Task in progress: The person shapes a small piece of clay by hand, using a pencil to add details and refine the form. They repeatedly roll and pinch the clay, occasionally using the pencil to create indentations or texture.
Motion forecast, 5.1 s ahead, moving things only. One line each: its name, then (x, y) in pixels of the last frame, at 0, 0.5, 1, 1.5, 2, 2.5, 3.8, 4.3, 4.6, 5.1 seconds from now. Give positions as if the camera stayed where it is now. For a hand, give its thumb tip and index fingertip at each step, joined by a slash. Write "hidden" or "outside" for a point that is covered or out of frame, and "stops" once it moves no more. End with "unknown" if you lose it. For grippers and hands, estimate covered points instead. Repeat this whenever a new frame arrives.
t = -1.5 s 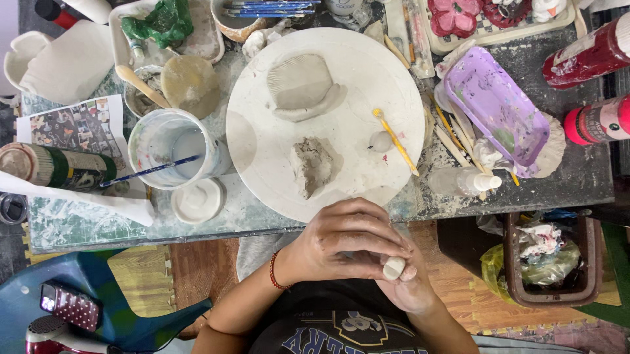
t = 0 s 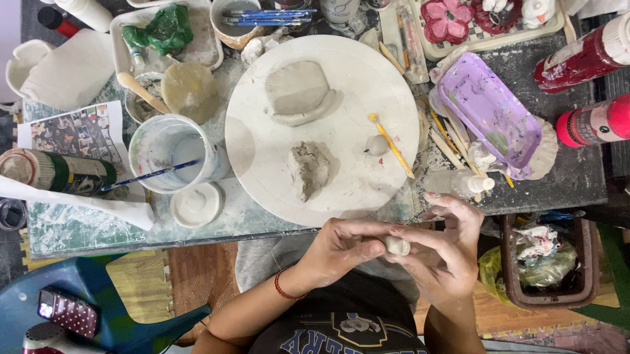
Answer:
small rounded clay piece: (397, 246) (398, 254) (403, 257) (392, 251) (384, 239) (389, 234) (385, 240) (380, 242) (383, 243) (383, 249)
left hand: (381, 249)/(398, 230) (385, 259)/(399, 256) (383, 251)/(409, 238) (382, 258)/(399, 229) (384, 257)/(381, 203) (375, 246)/(389, 211) (390, 255)/(369, 197) (385, 252)/(360, 207) (385, 256)/(364, 204) (392, 262)/(358, 202)
right hand: (383, 254)/(402, 230) (387, 267)/(395, 238) (414, 265)/(394, 234) (409, 262)/(403, 218) (374, 248)/(391, 232) (377, 243)/(397, 226) (388, 250)/(402, 261) (380, 229)/(384, 231) (390, 234)/(388, 239) (388, 246)/(411, 243)

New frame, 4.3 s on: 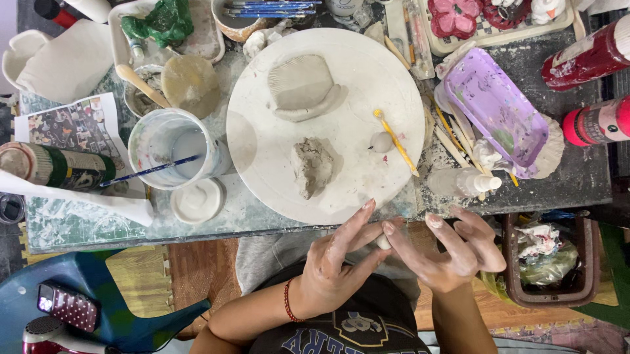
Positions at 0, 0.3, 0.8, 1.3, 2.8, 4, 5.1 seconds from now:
small rounded clay piece: (384, 241) (387, 242) (386, 248) (396, 248) (399, 261) (396, 246) (397, 244)
left hand: (388, 251)/(365, 205) (388, 255)/(369, 202) (395, 261)/(362, 200) (389, 261)/(370, 206) (387, 266)/(402, 207) (383, 260)/(386, 216) (384, 257)/(399, 213)
right hand: (383, 228)/(388, 230) (394, 233)/(392, 238) (391, 245)/(415, 242) (384, 261)/(399, 257) (389, 275)/(411, 278) (395, 263)/(431, 245) (397, 268)/(415, 268)

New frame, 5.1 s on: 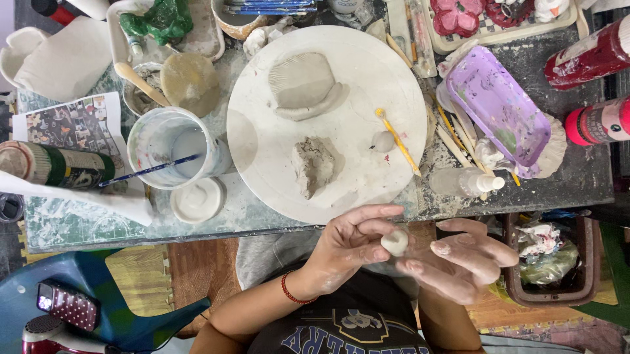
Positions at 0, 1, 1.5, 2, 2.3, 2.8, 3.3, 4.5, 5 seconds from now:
small rounded clay piece: (395, 242) (386, 248) (379, 244) (378, 226) (375, 220) (373, 215) (380, 204) (380, 200) (380, 199)
left hand: (382, 255)/(398, 211) (381, 263)/(391, 227) (373, 260)/(385, 230) (369, 239)/(386, 211) (365, 230)/(388, 202) (373, 235)/(367, 186) (376, 226)/(366, 169) (379, 218)/(371, 170) (378, 217)/(371, 171)
right hand: (395, 266)/(413, 266) (401, 304)/(385, 265) (377, 250)/(383, 257) (376, 223)/(385, 238) (378, 227)/(375, 243) (376, 231)/(399, 220) (379, 213)/(393, 187) (383, 233)/(388, 199) (375, 238)/(381, 204)

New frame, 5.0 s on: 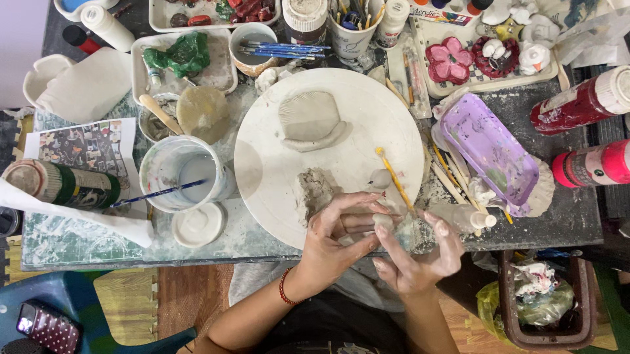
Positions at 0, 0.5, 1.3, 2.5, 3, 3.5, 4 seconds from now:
small rounded clay piece: (383, 223) (383, 225) (384, 225) (402, 237) (403, 242) (395, 240) (395, 240)
left hand: (380, 241)/(375, 196) (382, 241)/(375, 200) (382, 241)/(376, 202) (392, 251)/(394, 207) (394, 257)/(400, 216) (392, 255)/(397, 207) (388, 257)/(395, 208)
right hand: (378, 263)/(383, 229) (393, 254)/(405, 215) (393, 251)/(402, 213) (416, 241)/(417, 225) (426, 229)/(427, 224) (426, 287)/(432, 268) (413, 296)/(417, 268)

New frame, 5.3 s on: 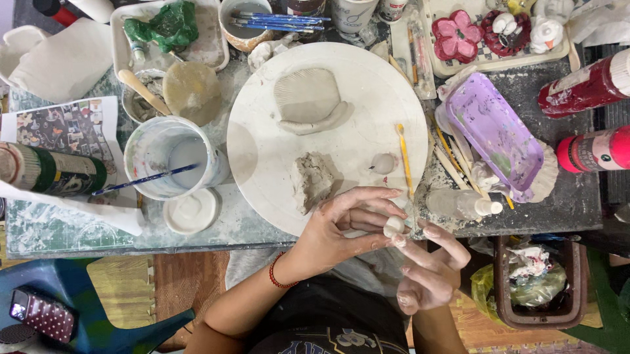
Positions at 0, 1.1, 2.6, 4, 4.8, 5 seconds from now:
left hand: (389, 244)/(397, 192) (385, 242)/(400, 197) (389, 239)/(397, 197) (385, 237)/(390, 181) stops
right hand: (402, 297)/(408, 266) (419, 300)/(416, 269) (388, 242)/(422, 217) (416, 229)/(405, 209) (430, 227)/(413, 202) (425, 270)/(412, 231)

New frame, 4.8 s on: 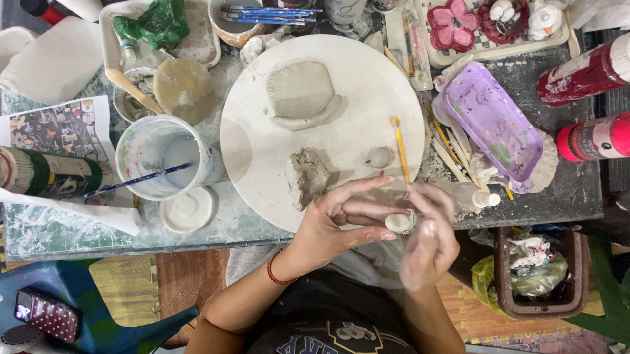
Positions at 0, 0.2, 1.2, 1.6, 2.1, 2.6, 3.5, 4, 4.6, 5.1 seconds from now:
small rounded clay piece: (398, 223) (390, 221) (388, 222) (388, 221) (389, 222) (393, 219) (388, 224) (389, 219) (428, 221) (407, 221)
left hand: (385, 238)/(389, 176) (386, 240)/(387, 177) (383, 240)/(389, 179) (386, 239)/(389, 177) (389, 242)/(391, 179) (386, 236)/(390, 180) (381, 236)/(390, 180) (382, 226)/(386, 161) (377, 229)/(371, 201) (372, 188)/(374, 164)
right hand: (430, 223)/(413, 197) (425, 266)/(412, 227) (399, 283)/(381, 238) (396, 282)/(382, 235) (399, 266)/(401, 216) (407, 259)/(402, 218) (379, 235)/(413, 205) (381, 218)/(402, 211) (431, 236)/(425, 208) (404, 229)/(416, 209)

